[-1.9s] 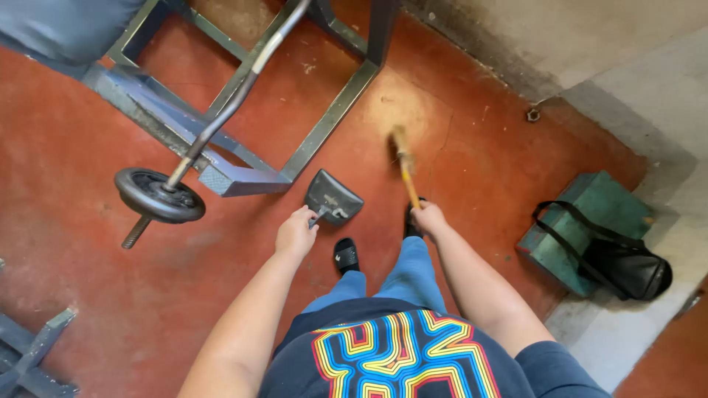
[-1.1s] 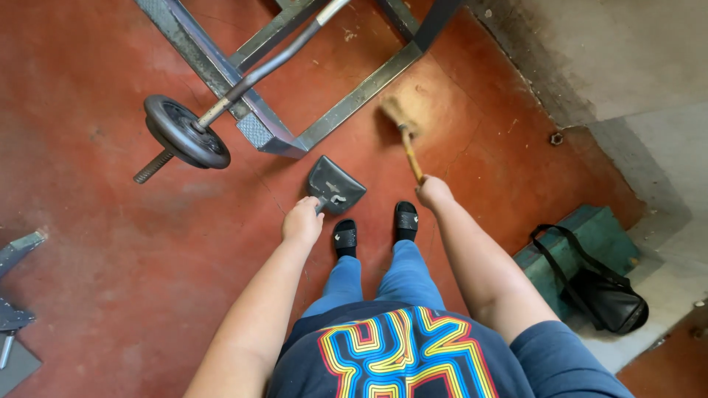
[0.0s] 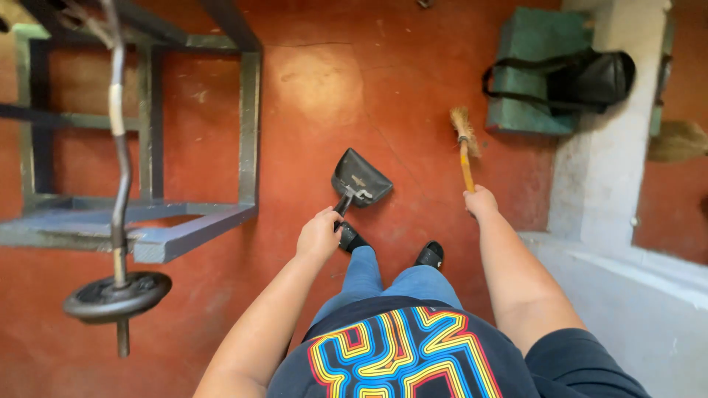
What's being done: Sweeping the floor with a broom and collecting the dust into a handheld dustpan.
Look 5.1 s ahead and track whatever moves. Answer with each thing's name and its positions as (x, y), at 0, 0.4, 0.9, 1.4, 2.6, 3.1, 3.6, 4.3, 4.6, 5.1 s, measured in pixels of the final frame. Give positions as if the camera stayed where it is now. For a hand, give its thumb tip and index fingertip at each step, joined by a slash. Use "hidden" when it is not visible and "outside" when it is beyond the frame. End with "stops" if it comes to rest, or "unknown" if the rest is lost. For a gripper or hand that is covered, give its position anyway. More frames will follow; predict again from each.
straw broom with yellow wooden handle: (465, 153) (444, 217) (541, 235) (477, 296) (536, 330) (487, 346) (477, 332) outside outside outside
black long-handled dustpan: (358, 184) (429, 198) (476, 231) (465, 264) (472, 327) (469, 327) (462, 331) (457, 389) outside outside
left hand: (339, 231)/(341, 224) (406, 234)/(407, 227) (445, 263)/(444, 255) (436, 274)/(436, 270) (444, 345)/(443, 338) (441, 342)/(441, 336) (434, 338)/(433, 331) (450, 376)/(452, 369) outside outside
right hand: (461, 194)/(471, 189) (492, 264)/(491, 255) (531, 271)/(531, 269) (488, 365)/(488, 350) (508, 382)/(513, 375) outside/(487, 387) (448, 373)/(448, 367) outside outside outside

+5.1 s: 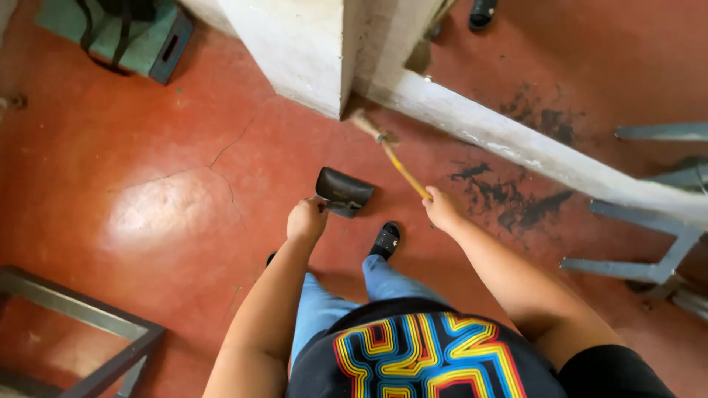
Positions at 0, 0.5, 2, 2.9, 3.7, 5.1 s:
straw broom with yellow wooden handle: (391, 154) (374, 126) (380, 180) (404, 191) (526, 229) (608, 240)
black long-handled dustpan: (343, 195) (341, 177) (357, 173) (385, 180) (480, 201) (530, 193)
left hand: (326, 213)/(323, 208) (346, 205)/(340, 200) (351, 197)/(348, 192) (365, 199)/(363, 194) (445, 197)/(444, 192) (495, 191)/(496, 187)
right hand: (424, 201)/(428, 190) (393, 172)/(395, 161) (414, 230)/(410, 218) (410, 248)/(414, 237) (498, 282)/(503, 278) (572, 251)/(573, 257)

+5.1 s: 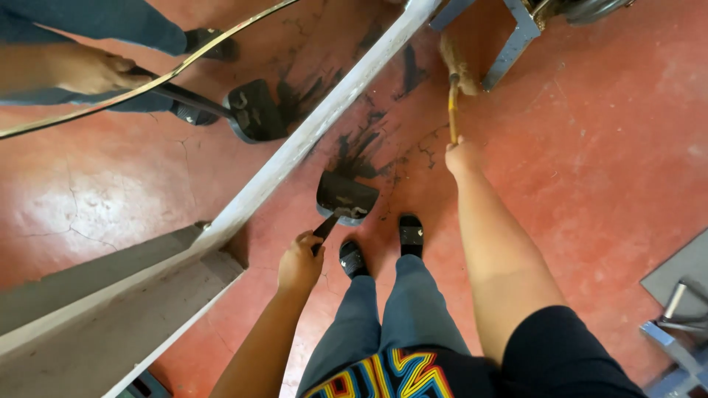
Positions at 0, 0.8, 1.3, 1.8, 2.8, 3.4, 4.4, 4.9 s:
straw broom with yellow wooden handle: (454, 94) (441, 124) (442, 100) (399, 106) (414, 154) (383, 177) (351, 182) (327, 190)
black long-handled dustpan: (345, 201) (348, 197) (359, 154) (345, 146) (354, 145) (351, 160) (290, 211) (285, 211)
left hand: (323, 251)/(320, 245) (317, 248)/(314, 241) (312, 191)/(310, 184) (314, 180)/(314, 174) (330, 169)/(328, 163) (305, 190)/(307, 183) (245, 239)/(244, 232) (250, 238)/(249, 231)
right hand: (446, 146)/(458, 139) (441, 200)/(454, 190) (444, 151)/(458, 145) (401, 153)/(411, 145) (418, 219)/(420, 220) (395, 239)/(399, 239) (359, 247)/(367, 248) (348, 256)/(351, 253)

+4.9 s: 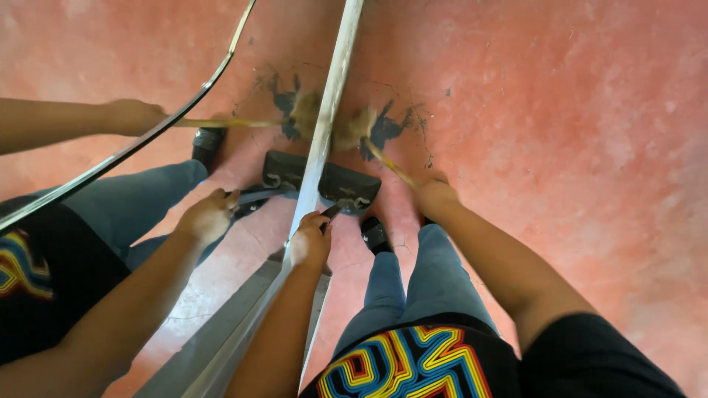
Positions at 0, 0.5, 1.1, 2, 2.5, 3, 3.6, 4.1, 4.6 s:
straw broom with yellow wooden handle: (375, 151) (379, 157) (425, 130) (388, 181) (402, 119) (384, 167) (368, 176) (370, 173) (424, 110)
black long-handled dustpan: (348, 191) (352, 193) (370, 164) (369, 165) (359, 180) (353, 199) (355, 202) (356, 199) (357, 188)
left hand: (331, 230)/(327, 225) (330, 238)/(326, 233) (351, 194)/(348, 189) (355, 184)/(352, 180) (327, 243)/(324, 236) (334, 248)/(331, 242) (336, 243)/(332, 237) (343, 237)/(340, 232) (345, 227)/(343, 222)
right hand: (426, 198)/(426, 197) (437, 194)/(435, 190) (439, 189)/(440, 185) (432, 227)/(438, 228) (425, 172)/(428, 165) (437, 222)/(433, 216) (424, 223)/(410, 211) (427, 215)/(422, 208) (455, 179)/(458, 166)

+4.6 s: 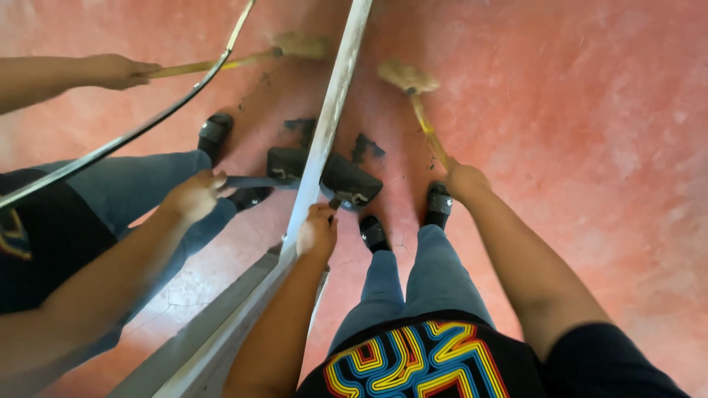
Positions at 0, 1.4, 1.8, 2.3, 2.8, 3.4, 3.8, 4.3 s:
straw broom with yellow wooden handle: (419, 111) (398, 192) (442, 161) (477, 120) (426, 228) (428, 234) (387, 192) (368, 215)
black long-handled dustpan: (350, 185) (342, 207) (364, 219) (401, 230) (401, 234) (395, 242) (377, 261) (359, 272)
left hand: (336, 223)/(334, 218) (323, 239)/(320, 233) (349, 243)/(348, 237) (398, 271)/(394, 266) (407, 263)/(404, 260) (406, 266)/(403, 262) (384, 307)/(380, 304) (382, 303)/(375, 299)
right hand: (446, 180)/(451, 167) (459, 235)/(456, 221) (503, 195)/(503, 183) (516, 160)/(514, 154) (507, 239)/(494, 227) (504, 227)/(494, 220) (463, 210)/(456, 196) (428, 226)/(416, 212)

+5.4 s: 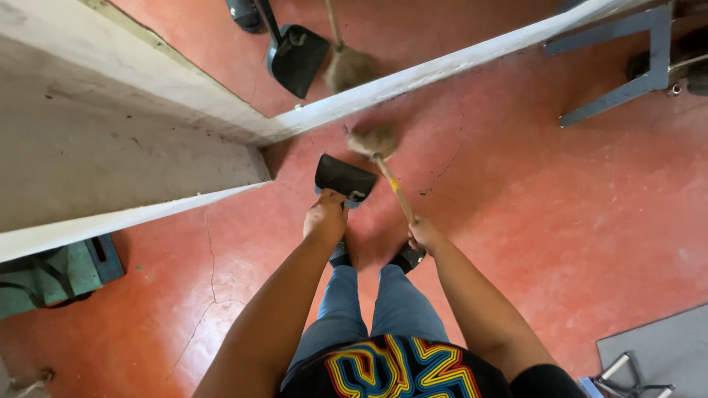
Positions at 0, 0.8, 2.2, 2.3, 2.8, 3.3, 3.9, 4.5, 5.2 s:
straw broom with yellow wooden handle: (386, 171) (349, 181) (367, 197) (372, 173) (329, 225) (356, 210) (329, 245) (324, 228) (274, 179)
black long-handled dustpan: (344, 181) (338, 188) (338, 206) (331, 204) (310, 221) (300, 233) (285, 259) (267, 267) (264, 251)
left hand: (346, 212)/(343, 204) (347, 204)/(343, 197) (326, 240)/(318, 240) (317, 249)/(307, 253) (307, 247)/(303, 243) (290, 263)/(287, 261) (269, 283)/(266, 279) (249, 296)/(244, 293) (269, 285)/(263, 283)
right hand: (411, 220)/(409, 227) (387, 216)/(392, 209) (425, 223)/(425, 211) (430, 211)/(430, 201) (380, 249)/(381, 241) (387, 244)/(388, 241) (387, 279)/(395, 286) (383, 260)/(385, 262) (307, 206)/(313, 199)

